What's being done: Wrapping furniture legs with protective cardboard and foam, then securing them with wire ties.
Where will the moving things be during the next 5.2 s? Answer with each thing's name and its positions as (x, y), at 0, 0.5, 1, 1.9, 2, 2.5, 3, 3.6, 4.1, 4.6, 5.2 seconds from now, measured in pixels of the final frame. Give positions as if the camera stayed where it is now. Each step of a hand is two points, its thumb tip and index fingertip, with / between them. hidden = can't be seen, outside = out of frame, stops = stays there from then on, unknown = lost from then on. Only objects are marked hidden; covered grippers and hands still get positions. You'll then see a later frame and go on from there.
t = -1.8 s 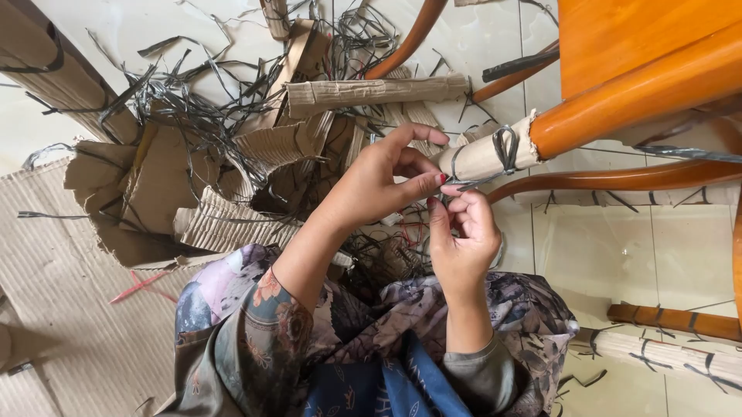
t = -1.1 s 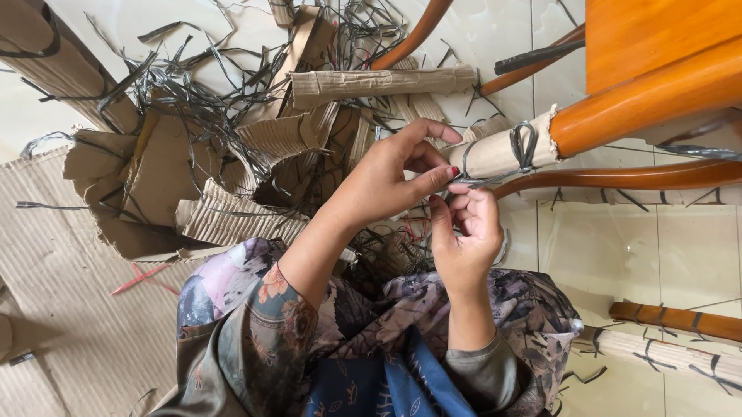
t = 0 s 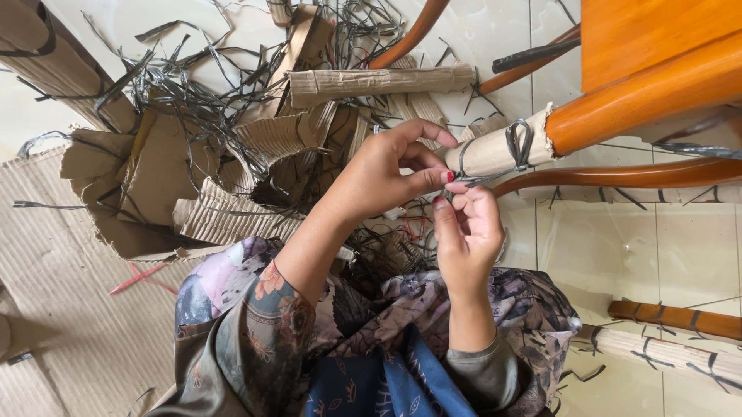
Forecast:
left hand: (446, 178)/(450, 141) (448, 188)/(456, 141) (440, 188)/(442, 152) (442, 187)/(440, 144) (443, 187)/(441, 145) (438, 187)/(447, 155) (437, 188)/(447, 157) (440, 191)/(445, 174) stops

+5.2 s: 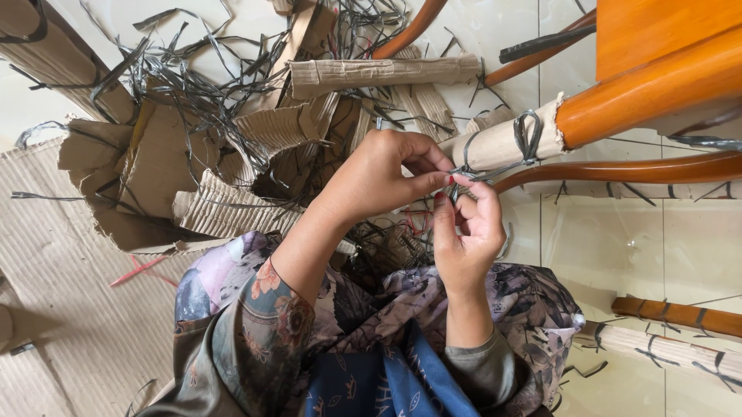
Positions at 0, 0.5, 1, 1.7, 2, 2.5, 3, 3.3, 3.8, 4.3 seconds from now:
right hand: (442, 196)/(454, 175) (430, 195)/(444, 172) (436, 198)/(448, 176) (444, 198)/(454, 179) (455, 194)/(467, 179) (451, 186)/(456, 182) (447, 183)/(457, 180) (462, 183)/(466, 183) (465, 176)/(491, 190) (465, 178)/(490, 196)

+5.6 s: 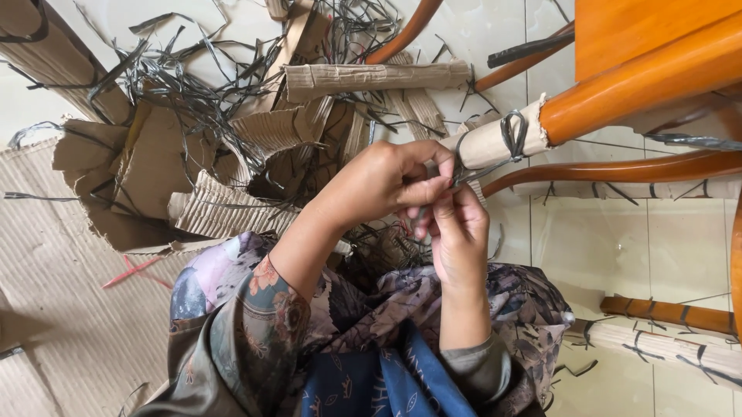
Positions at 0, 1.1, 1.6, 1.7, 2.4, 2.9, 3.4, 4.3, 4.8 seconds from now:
dark grey plastic tie: (457, 171) (476, 161) stops
dark grey plastic tie: hidden hidden hidden hidden hidden (286, 225) (398, 257) (431, 169) (426, 185)
left hand: (447, 183)/(449, 178) (418, 135)/(412, 120) (349, 246)/(348, 242) (340, 257)/(337, 251) (338, 285)/(334, 280) (310, 247)/(300, 238) (394, 266)/(402, 275) (380, 168)/(383, 160) (415, 139)/(426, 136)
right hand: (446, 187)/(430, 197) (451, 230)/(453, 218) (429, 288)/(425, 269) (422, 280)/(419, 261) (357, 284)/(357, 274) (360, 290)/(366, 279) (381, 272)/(382, 242) (474, 175)/(470, 175) (447, 163)/(452, 183)

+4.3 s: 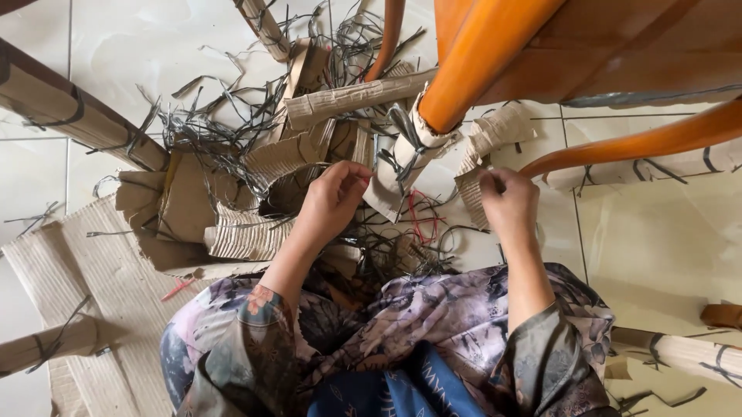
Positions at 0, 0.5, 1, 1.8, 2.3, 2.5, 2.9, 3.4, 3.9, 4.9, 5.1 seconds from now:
dark grey plastic tie: (427, 177) (416, 194) (419, 197) (410, 204) (401, 197) (400, 201) (389, 185) (398, 196) (399, 182) (422, 206) (427, 210)
left hand: (366, 184)/(369, 175) (389, 152)/(409, 146) (401, 154)/(401, 154) (401, 200)/(407, 197) (398, 205)/(395, 203) (397, 199)/(387, 194) (386, 181)/(386, 162) (405, 214)/(407, 206) (359, 168)/(371, 171) (407, 200)/(417, 212) (413, 209)/(420, 219)
right hand: (483, 177)/(479, 178) (439, 169)/(446, 188) (444, 174)/(448, 197) (402, 216)/(405, 214) (406, 206)/(402, 199) (409, 204)/(406, 209) (408, 201)/(396, 202) (403, 209)/(398, 207) (435, 197)/(429, 195) (462, 186)/(451, 189) (457, 190)/(446, 186)

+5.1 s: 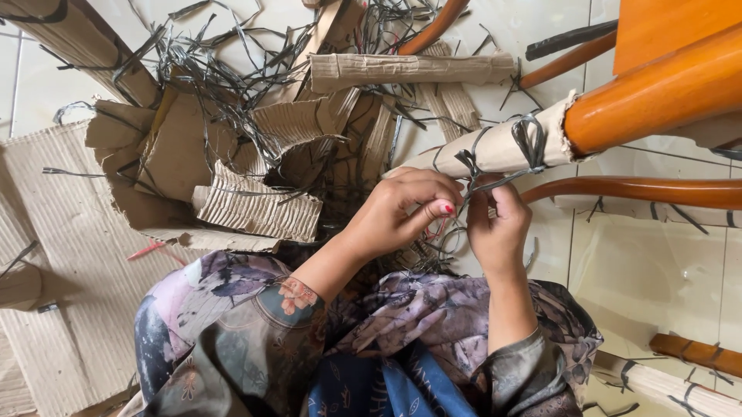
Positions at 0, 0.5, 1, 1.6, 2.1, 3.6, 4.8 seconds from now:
dark grey plastic tie: (457, 204) (460, 202) (457, 201) (459, 196) (453, 192) (453, 195) (433, 166)
left hand: (455, 203)/(456, 214) (450, 215)/(465, 196) (448, 195)/(455, 198) (439, 190)/(458, 192) (447, 193)/(454, 184) (445, 191)/(451, 184) (386, 141)/(391, 130)
right hand: (483, 188)/(473, 181) (473, 198)/(468, 200) (457, 198)/(462, 195) (461, 195)/(469, 196) (452, 191)/(463, 196) (447, 196)/(442, 199) (414, 237)/(410, 222)

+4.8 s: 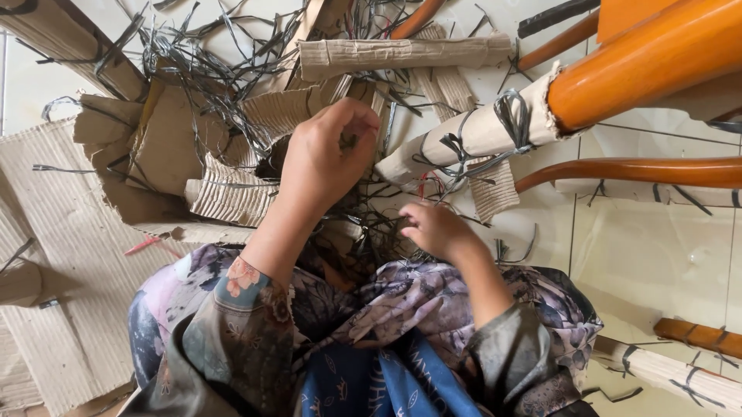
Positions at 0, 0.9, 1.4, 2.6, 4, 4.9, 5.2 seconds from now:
dark grey plastic tie: (350, 141) (373, 178) (386, 187) (364, 194) stops
left hand: (370, 135)/(375, 123) (366, 175)/(369, 165) (381, 165)/(378, 196) (353, 178)/(344, 183) (361, 197)/(368, 187) (364, 203)/(368, 194) (362, 204)/(367, 196)
right hand: (406, 231)/(402, 216) (389, 222)/(374, 196) (414, 214)/(401, 187) (376, 216)/(369, 210) (382, 207)/(373, 202) (376, 211)/(369, 207) (377, 211)/(369, 206)

